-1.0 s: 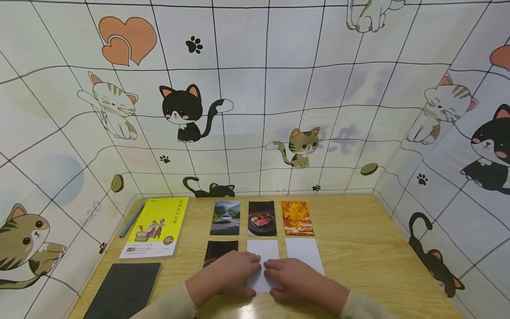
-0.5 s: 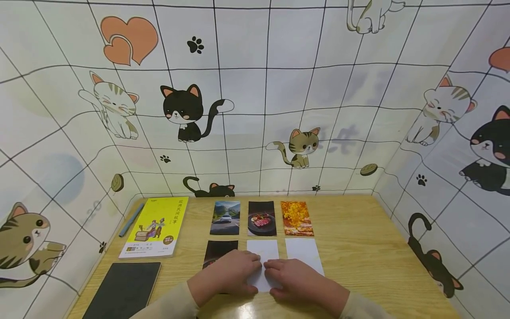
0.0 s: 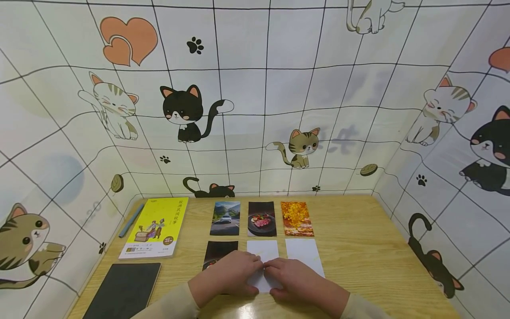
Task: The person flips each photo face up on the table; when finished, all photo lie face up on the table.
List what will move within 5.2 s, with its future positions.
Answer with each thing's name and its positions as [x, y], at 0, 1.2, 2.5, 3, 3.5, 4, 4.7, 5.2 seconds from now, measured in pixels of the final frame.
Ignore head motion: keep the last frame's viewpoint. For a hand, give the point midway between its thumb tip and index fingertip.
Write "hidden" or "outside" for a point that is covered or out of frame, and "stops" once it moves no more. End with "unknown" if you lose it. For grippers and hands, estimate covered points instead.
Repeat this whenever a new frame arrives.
photo of a car on a mountain road: [263, 265] [263, 264] [264, 261] [263, 259] [264, 254] [265, 252] [265, 245] [265, 254]
left hand: [264, 281] [262, 278] [262, 277] [265, 279] [266, 270] [264, 261] [263, 248] [261, 246]
right hand: [270, 282] [268, 279] [270, 280] [269, 277] [274, 268] [274, 257] [275, 238] [282, 239]

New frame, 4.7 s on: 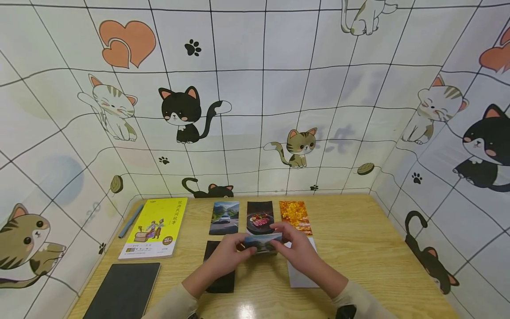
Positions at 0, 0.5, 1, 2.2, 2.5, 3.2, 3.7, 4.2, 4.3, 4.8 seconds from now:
photo of a car on a mountain road: [263, 244] [264, 253] [265, 252] [263, 260] [263, 262] stops
left hand: [262, 247] [259, 245] [252, 236] [252, 248] [252, 251] [252, 255] stops
right hand: [273, 236] [280, 237] [282, 232] [280, 247] [279, 251] [277, 256] stops

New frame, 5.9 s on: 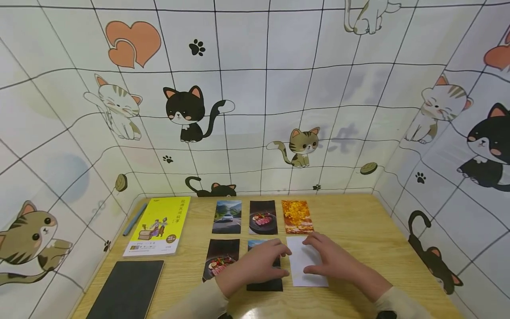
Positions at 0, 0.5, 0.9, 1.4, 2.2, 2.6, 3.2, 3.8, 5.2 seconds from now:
left hand: [294, 266] [310, 263] [313, 267] [309, 270] [310, 266] stops
right hand: [305, 258] [309, 267] [310, 268] [311, 270] [313, 272] [311, 273] [312, 271] stops

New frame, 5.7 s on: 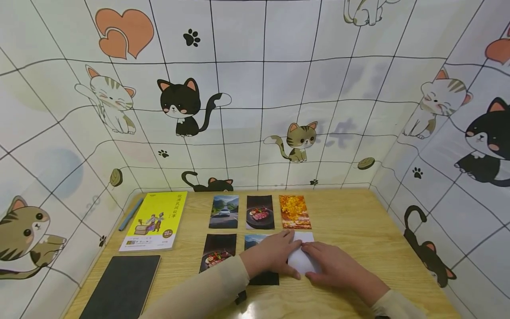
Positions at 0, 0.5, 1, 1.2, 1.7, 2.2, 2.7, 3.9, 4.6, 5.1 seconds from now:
photo of orange autumn leaves: [302, 253] [302, 252] [303, 252] [302, 252] [303, 254] [303, 253] [303, 249] [305, 238] [306, 241] [306, 245]
left hand: [306, 260] [305, 258] [298, 258] [297, 258] [299, 260] [300, 261] [305, 263] [303, 240] [299, 232] [298, 226]
right hand: [307, 261] [305, 260] [306, 261] [306, 261] [306, 264] [306, 265] [307, 259] [316, 239] [316, 228] [316, 231]

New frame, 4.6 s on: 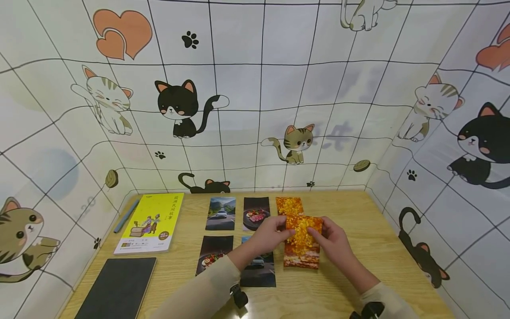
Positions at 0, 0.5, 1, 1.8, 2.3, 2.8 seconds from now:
photo of orange autumn leaves: [303, 242] [303, 246] [302, 252] [301, 258] stops
left hand: [295, 234] [295, 227] [293, 232] [292, 241] stops
right hand: [313, 229] [313, 233] [315, 230] [311, 238] stops

